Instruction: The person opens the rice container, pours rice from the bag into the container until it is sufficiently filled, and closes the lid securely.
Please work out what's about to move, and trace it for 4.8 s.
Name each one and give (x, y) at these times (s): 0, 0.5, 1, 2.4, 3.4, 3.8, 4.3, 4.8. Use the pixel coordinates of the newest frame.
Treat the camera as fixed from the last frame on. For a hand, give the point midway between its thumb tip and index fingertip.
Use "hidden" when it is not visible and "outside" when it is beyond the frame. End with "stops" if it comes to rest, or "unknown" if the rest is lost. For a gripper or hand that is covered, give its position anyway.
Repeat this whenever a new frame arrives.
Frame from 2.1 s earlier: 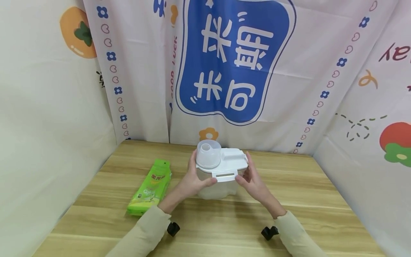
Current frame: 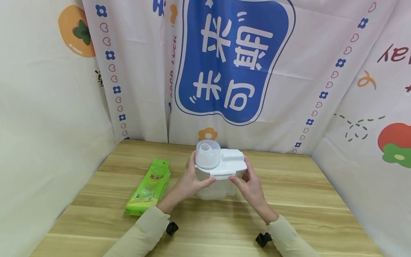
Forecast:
left hand: (202, 163) (201, 164) (202, 164) (201, 163) (200, 162) (198, 160) (195, 156) (190, 155)
right hand: (231, 167) (231, 167) (230, 167) (238, 161) (235, 151) (236, 154) (234, 159) (229, 164)

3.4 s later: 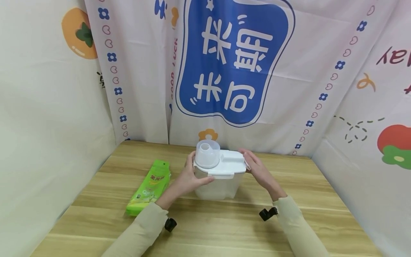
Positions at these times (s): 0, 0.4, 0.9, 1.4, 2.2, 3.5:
left hand: (201, 163) (199, 161) (195, 157) (190, 156) (199, 159) (216, 168)
right hand: (235, 152) (236, 155) (234, 160) (230, 165) stops

